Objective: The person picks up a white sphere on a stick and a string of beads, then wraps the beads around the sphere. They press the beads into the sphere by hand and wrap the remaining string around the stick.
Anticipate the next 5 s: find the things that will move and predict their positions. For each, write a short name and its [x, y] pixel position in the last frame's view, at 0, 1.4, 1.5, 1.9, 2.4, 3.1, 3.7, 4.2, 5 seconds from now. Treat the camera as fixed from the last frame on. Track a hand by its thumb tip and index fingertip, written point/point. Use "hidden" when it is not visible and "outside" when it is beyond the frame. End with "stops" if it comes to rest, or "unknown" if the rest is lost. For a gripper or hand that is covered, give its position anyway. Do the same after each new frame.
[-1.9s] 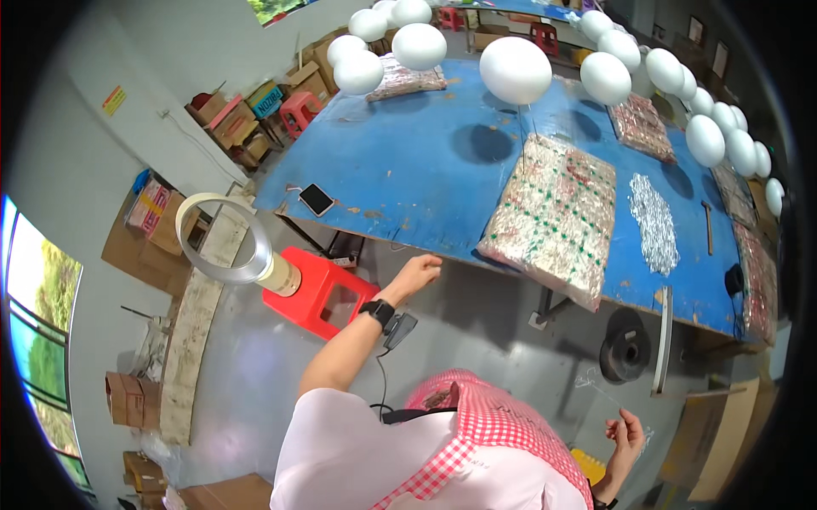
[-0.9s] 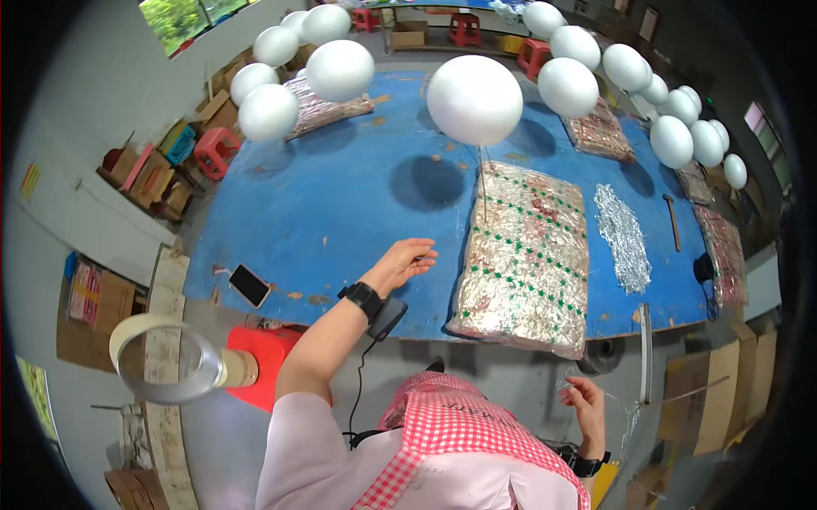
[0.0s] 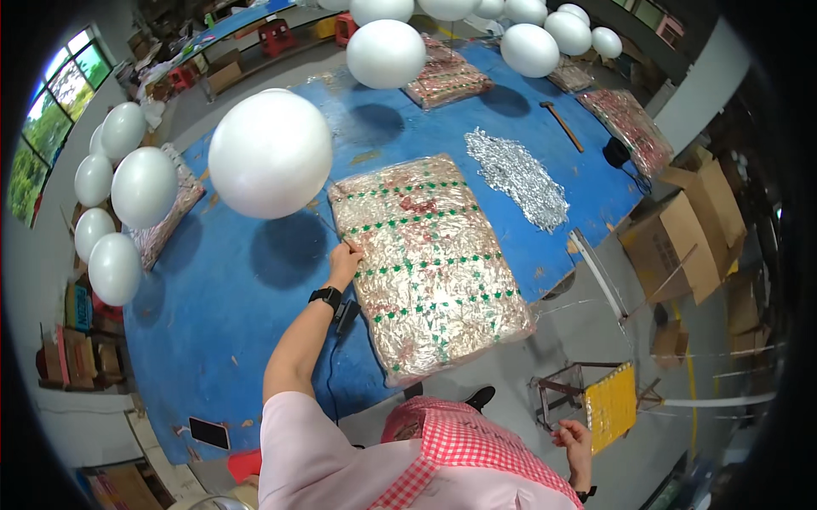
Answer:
white sphere on a stick: [269, 154] [245, 213] [233, 218] [170, 148] [603, 77] [761, 285] [773, 273] [777, 241] [753, 200]
left hand: [361, 254]/[358, 257] [361, 277]/[366, 279] [355, 275]/[360, 278] [335, 240]/[338, 244] [481, 351]/[480, 344] [671, 366]/[669, 368] [691, 294]/[689, 298] [694, 259]/[691, 257] [702, 254]/[701, 256]
right hand: [563, 431]/[561, 425] [450, 353]/[444, 333] [450, 352]/[442, 333] [454, 355]/[443, 333] [536, 386]/[534, 372] [701, 334]/[695, 318] [728, 295]/[726, 292] [743, 245]/[741, 245] [726, 226]/[725, 225]

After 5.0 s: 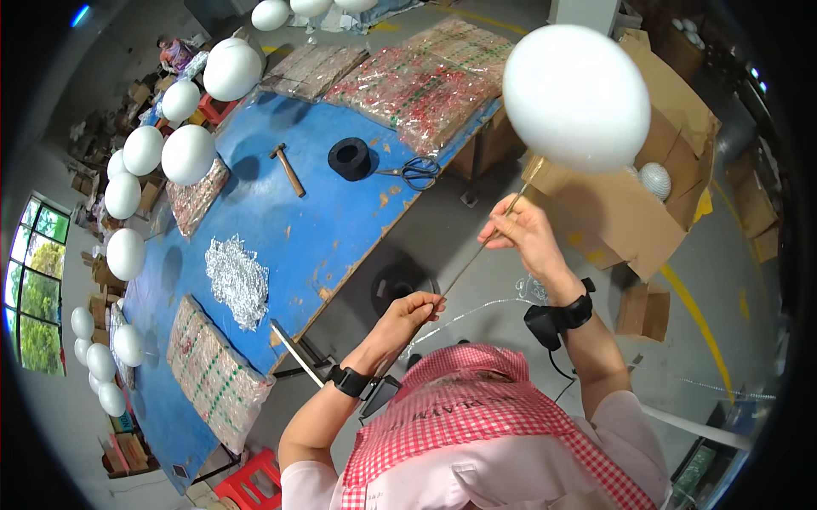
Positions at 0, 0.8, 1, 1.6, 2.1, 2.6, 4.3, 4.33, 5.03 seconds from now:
white sphere on a stick: [576, 97] [491, 181] [499, 179] [512, 183] stops
string of silver beads: hidden hidden hidden hidden hidden [756, 392] [620, 358] [624, 353] [581, 378]
left hand: [433, 306]/[444, 301] [427, 306]/[432, 302] [438, 301]/[443, 301] [443, 303]/[440, 292] [705, 371]/[704, 366] [731, 415]/[739, 395] [581, 386]/[567, 396] [571, 385]/[557, 393] [564, 395]/[555, 400]
right hand: [495, 216]/[492, 215] [433, 299]/[431, 300] [524, 328]/[523, 316] unknown

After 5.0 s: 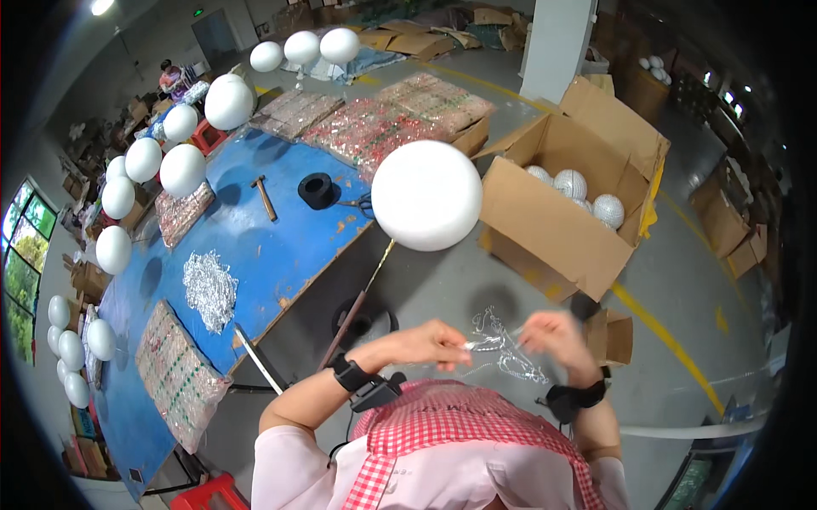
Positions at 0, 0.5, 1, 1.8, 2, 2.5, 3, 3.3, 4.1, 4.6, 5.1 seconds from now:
string of silver beads: [489, 344] [488, 315] [457, 333] [405, 300] [409, 287] [403, 260] [403, 249] [403, 250] [409, 250] [412, 255] [409, 258]
left hand: [471, 358]/[466, 368] [397, 333]/[405, 342] [450, 335]/[453, 346] [393, 293]/[404, 293] [398, 288]/[407, 286] [390, 253]/[389, 253] [393, 240]/[388, 238] [394, 240]/[388, 238] [397, 240]/[396, 247] [389, 234]/[391, 248] [394, 241]/[390, 248]
right hand: [527, 333]/[521, 339] [606, 285]/[599, 294] [460, 338]/[452, 337] [407, 307]/[404, 309] [418, 300]/[416, 304] [411, 268]/[414, 271] [407, 263]/[411, 263] [408, 263]/[412, 263] [414, 262]/[418, 266] [419, 271]/[416, 282] [413, 276]/[410, 289]

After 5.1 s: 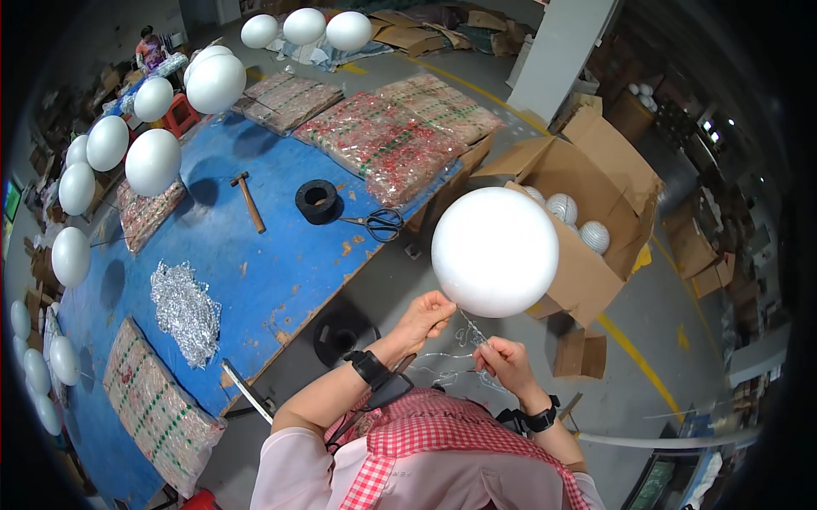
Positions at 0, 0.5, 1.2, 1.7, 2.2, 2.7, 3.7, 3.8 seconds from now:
white sphere on a stick: [495, 252] [494, 255] [493, 254] [494, 256] [493, 254] [496, 256] [586, 169] [596, 169]
string of silver beads: [474, 326] [469, 329] [459, 321] [445, 335] [463, 324] [472, 323] [550, 265] [560, 265]
left hand: [455, 304]/[447, 311] [451, 304]/[443, 312] [441, 294]/[443, 312] [446, 295]/[447, 310] [444, 293]/[447, 308] [446, 296]/[448, 312] [552, 212]/[542, 226] [564, 210]/[553, 224]
right hand: [482, 348]/[476, 360] [476, 348]/[469, 362] [471, 342]/[463, 357] [441, 363]/[440, 374] [475, 349]/[463, 363] [488, 340]/[475, 353] [540, 310]/[531, 296] [547, 308]/[538, 294]

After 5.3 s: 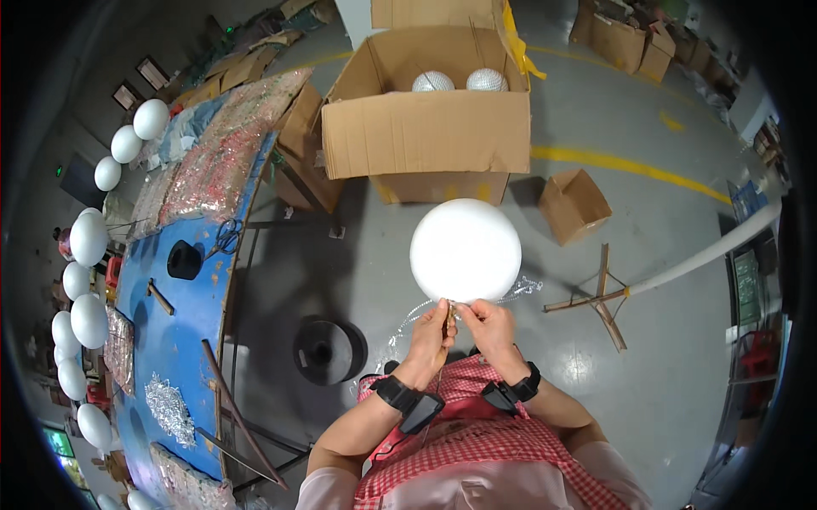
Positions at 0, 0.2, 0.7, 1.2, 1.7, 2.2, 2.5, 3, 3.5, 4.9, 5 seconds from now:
white sphere on a stick: [465, 252] [460, 262] [452, 292] [440, 287] [433, 294] [433, 290] [422, 287] [418, 289] [406, 292] stops
string of silver beads: [453, 310] [451, 323] [442, 357] [432, 357] [426, 373] [428, 364] [424, 363] [421, 364] [425, 364] [417, 360] [418, 360]
left hand: [444, 301]/[450, 314] [440, 319]/[446, 332] [430, 348]/[442, 361] [418, 352]/[431, 371] [412, 354]/[427, 373] [414, 358]/[432, 371] [413, 355]/[424, 370] [405, 359]/[424, 371] [407, 361]/[423, 367] unknown
right hand: [461, 306]/[471, 319] [459, 325]/[470, 340] [448, 355]/[446, 372] [437, 357]/[434, 363] [427, 386]/[447, 392] [435, 368]/[452, 378] [428, 373]/[444, 379] [426, 368]/[444, 375] [431, 369]/[447, 373] stops

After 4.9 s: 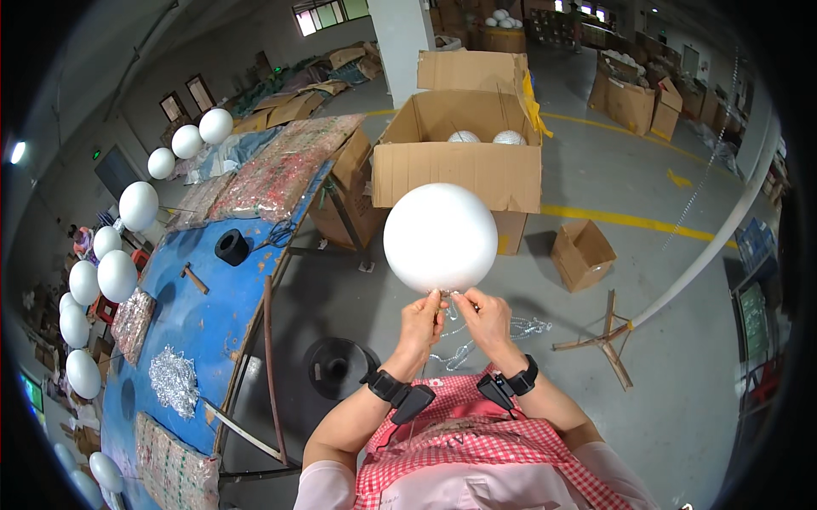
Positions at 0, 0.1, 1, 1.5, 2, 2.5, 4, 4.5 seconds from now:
white sphere on a stick: [443, 240] [443, 240] [450, 251] [453, 254] [453, 259] [454, 260] [454, 256] [457, 254]
string of silver beads: [448, 296] [448, 297] [455, 304] [457, 305] [456, 309] [457, 310] [463, 310] [455, 308]
right hand: [456, 296]/[467, 307] [457, 296]/[468, 307] [468, 311]/[464, 305] [467, 312]/[466, 306] [468, 315]/[464, 309] [471, 316]/[467, 310] [469, 310]/[476, 320] [466, 306]/[473, 316]

